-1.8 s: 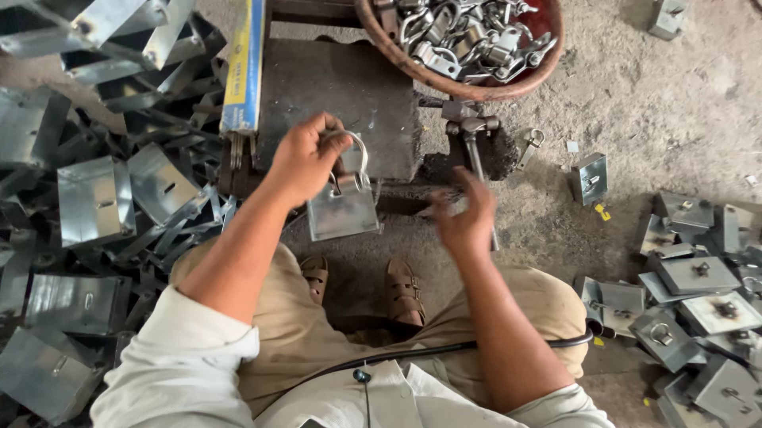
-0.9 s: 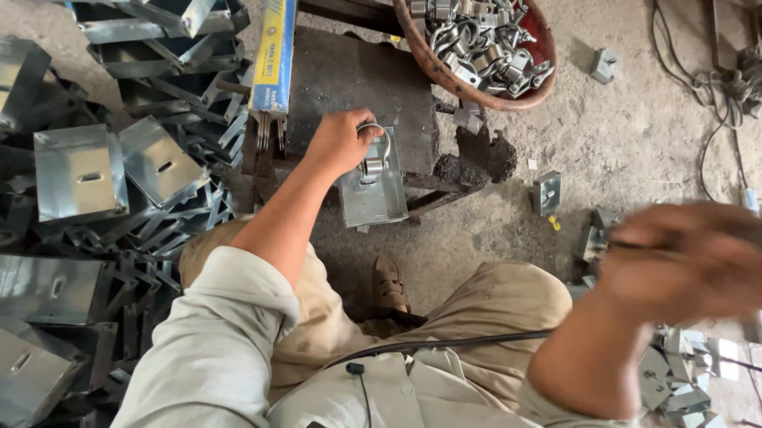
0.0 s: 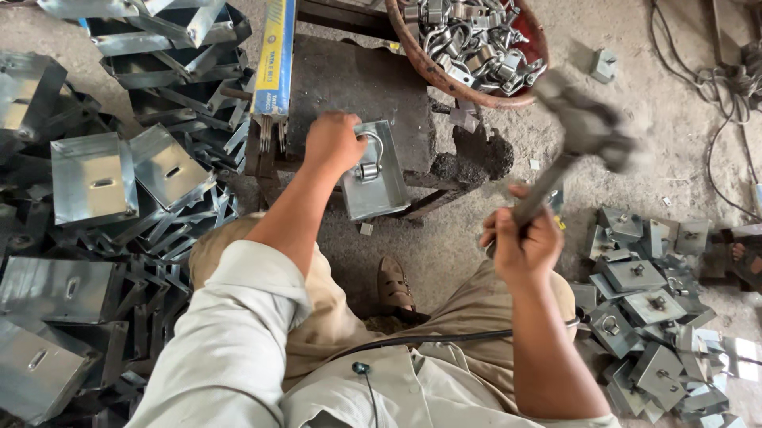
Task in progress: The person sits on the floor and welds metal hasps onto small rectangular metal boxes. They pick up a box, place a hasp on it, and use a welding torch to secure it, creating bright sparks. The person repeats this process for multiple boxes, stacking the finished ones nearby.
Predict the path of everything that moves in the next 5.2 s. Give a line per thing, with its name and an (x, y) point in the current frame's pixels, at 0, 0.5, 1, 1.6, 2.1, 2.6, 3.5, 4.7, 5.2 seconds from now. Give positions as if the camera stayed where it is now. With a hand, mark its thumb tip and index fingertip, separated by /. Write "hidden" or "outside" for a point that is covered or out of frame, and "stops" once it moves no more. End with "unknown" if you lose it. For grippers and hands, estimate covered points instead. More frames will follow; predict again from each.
rectangular metal box: (374, 174) (375, 137) (363, 148) (359, 145) (353, 148) (348, 148) (348, 141) stops
metal hasp with ring: (369, 159) (375, 106) (363, 141) (357, 134) (353, 135) (348, 139) hidden hidden (345, 132)
ball-peen hammer: (560, 166) (483, 177) (488, 184) stops
welding electrode holder with cable: (571, 321) (571, 321) (571, 321) (558, 316) (567, 197) (424, 199) (418, 196) stops
left hand: (365, 136)/(357, 121) (358, 165)/(359, 163) (366, 138)/(363, 122) (357, 130)/(351, 125) (348, 131)/(347, 127) (342, 134)/(339, 128) (339, 128)/(338, 122) stops
right hand: (505, 208)/(505, 195) (471, 214)/(479, 195) (479, 217)/(499, 200) (548, 300)/(536, 304) (572, 210)/(554, 188) (412, 221)/(431, 191) (407, 221)/(423, 191) (411, 216)/(431, 186) (408, 217)/(423, 186)

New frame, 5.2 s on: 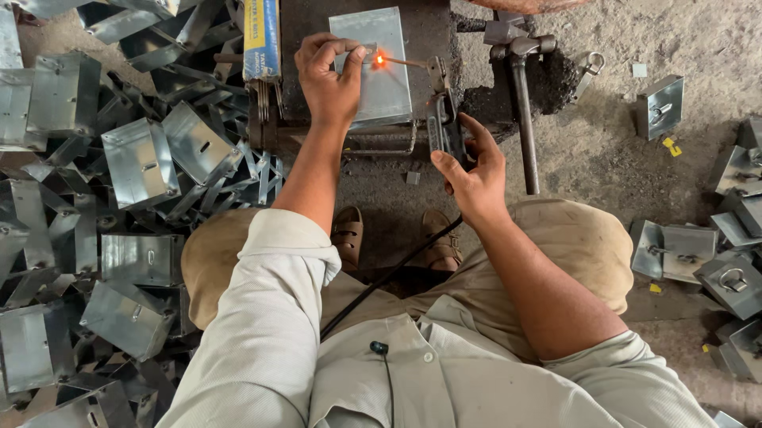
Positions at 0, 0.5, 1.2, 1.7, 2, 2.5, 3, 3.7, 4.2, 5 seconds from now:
rectangular metal box: (371, 67) (379, 66) (358, 73) (345, 64) (348, 58) (371, 79) (366, 75) (366, 75) (365, 75) (391, 72)
metal hasp with ring: (370, 57) (364, 59) (355, 61) (343, 92) (352, 67) (370, 74) hidden hidden hidden (393, 65)
welding electrode holder with cable: (445, 125) (446, 124) (491, 118) (523, 107) (511, 110) (458, 125) (443, 129) (441, 125) (440, 128) (411, 147)
left hand: (360, 52)/(355, 50) (360, 51)/(358, 50) (403, 127)/(332, 90) (298, 136)/(371, 116) (313, 107)/(343, 98) (331, 138)/(311, 56) (326, 134)/(308, 52) (328, 134)/(308, 50) (328, 135)/(308, 50) (410, 238)/(407, 214)
right hand: (434, 155)/(459, 116) (437, 153)/(462, 113) (486, 136)/(505, 107) (524, 130)/(534, 103) (514, 135)/(522, 110) (450, 152)/(478, 114) (433, 154)/(456, 119) (435, 153)/(453, 120) (434, 154)/(453, 122) (418, 175)/(419, 143)

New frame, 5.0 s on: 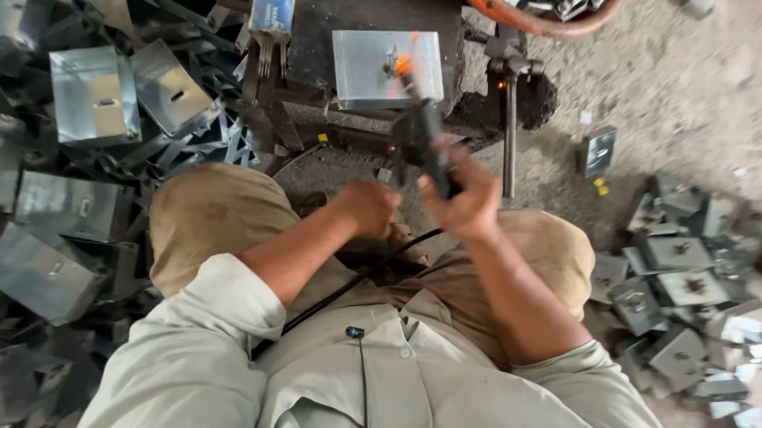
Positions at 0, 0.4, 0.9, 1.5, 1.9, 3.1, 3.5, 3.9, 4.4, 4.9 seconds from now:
rectangular metal box: (387, 69) (387, 69) (387, 69) (387, 69) (387, 69) (387, 69) (336, 48) (581, 178) hidden hidden
welding electrode holder with cable: (425, 140) (372, 130) (367, 127) (370, 129) (372, 128) (647, 252) (538, 282) (533, 282) (624, 309) (624, 309)
left hand: (390, 232)/(387, 210) (392, 247)/(403, 214) (392, 247)/(397, 219) (392, 240)/(391, 225) (392, 237)/(386, 226) (357, 114)/(358, 16) (384, 99)/(399, 30) (523, 190)/(609, 140) (464, 178)/(467, 144) (231, 155)/(212, 136)
right hand: (426, 168)/(434, 139) (390, 172)/(388, 139) (387, 167)/(386, 133) (388, 164)/(387, 131) (387, 164)/(388, 130) (660, 267)/(626, 246) (529, 277)/(510, 271) (528, 271)/(518, 292) (597, 293)/(583, 306) (608, 160)/(603, 171)

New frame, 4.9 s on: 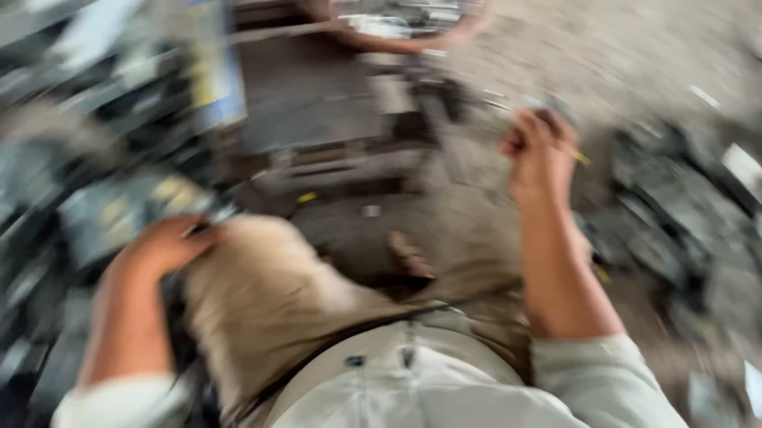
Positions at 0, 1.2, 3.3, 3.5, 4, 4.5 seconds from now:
rectangular metal box: (101, 221) (193, 210) (328, 163) stops
metal hasp with ring: hidden hidden hidden outside (391, 122) (355, 167)
left hand: (219, 236)/(204, 227) (167, 213)/(174, 213) outside outside (374, 87)/(385, 104) (339, 127)/(353, 147)
right hand: (523, 116)/(524, 126) (416, 169)/(421, 176) (374, 198)/(377, 171) (400, 162)/(396, 151) (407, 156)/(404, 140) (369, 203)/(367, 194)

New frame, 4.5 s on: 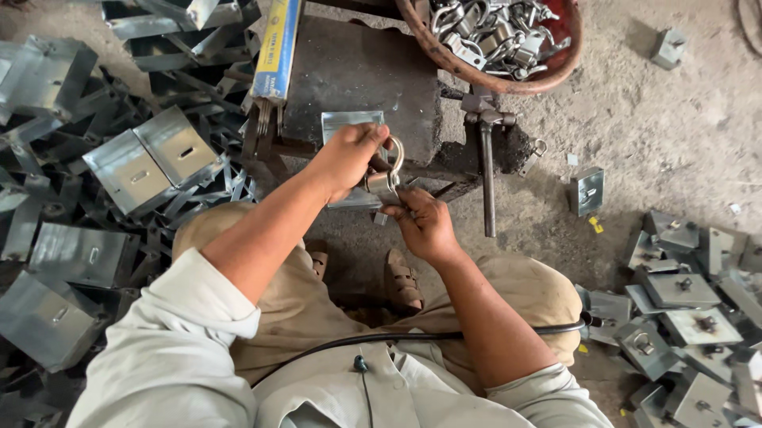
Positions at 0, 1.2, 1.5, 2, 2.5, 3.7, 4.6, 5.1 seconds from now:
ball-peen hammer: (487, 157) (601, 171) (656, 252) (606, 235) (451, 151) (410, 156) (490, 156) (483, 169)
rectangular metal box: (352, 157) (359, 158) (363, 153) (363, 148) (367, 149) (360, 114) (367, 126) (365, 128)
metal hasp with ring: (385, 169) (366, 129) (371, 127) (370, 124) (367, 138) (347, 124) (363, 113) (368, 117)
left hand: (383, 126)/(388, 149) (364, 98)/(365, 104) (368, 95)/(368, 98) (370, 93)/(369, 96) (370, 119)/(368, 95) (343, 97)/(350, 95) (367, 114)/(365, 100) (367, 107)/(367, 104)
right hand: (387, 208)/(388, 199) (547, 169)/(587, 128) (436, 203)/(452, 169) (599, 260)/(599, 200) (442, 216)/(440, 221) (414, 180)/(423, 163) (488, 184)/(498, 168) (587, 280)/(606, 281)

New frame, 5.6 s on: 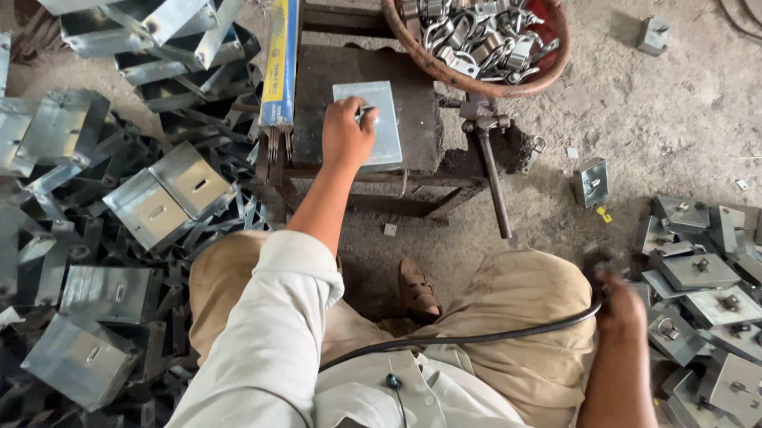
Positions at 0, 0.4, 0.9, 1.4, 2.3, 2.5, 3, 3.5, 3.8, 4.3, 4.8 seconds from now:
welding electrode holder with cable: (601, 281) (618, 150) (432, 162) (418, 160) (413, 163) (413, 162) (410, 167) (432, 150) (438, 153) (442, 148) (454, 146)
rectangular metal box: (368, 125) (373, 120) (369, 120) (367, 116) (366, 114) (366, 115) (365, 113) (363, 112) (361, 122) (331, 106) (327, 112)
metal hasp with ring: (367, 117) (371, 111) (370, 111) (368, 108) hidden hidden hidden (362, 107) (359, 116) (329, 99) (326, 133)
left hand: (375, 108)/(363, 104) (366, 106)/(364, 100) (363, 107)/(362, 101) (360, 103)/(359, 99) (356, 102)/(357, 98) (355, 102)/(357, 98) (354, 101)/(354, 97) (353, 100)/(350, 97) (337, 107)/(324, 96) (365, 145)/(306, 124) (287, 162)/(355, 149)
right hand: (614, 278)/(611, 269) (650, 158)/(616, 137) (418, 181)/(441, 150) (400, 185)/(428, 149) (391, 191)/(419, 151) (388, 192)/(416, 149) (383, 195)/(417, 150) (408, 173)/(442, 137) (414, 174)/(447, 137) (420, 169)/(449, 135) (438, 159)/(461, 131)

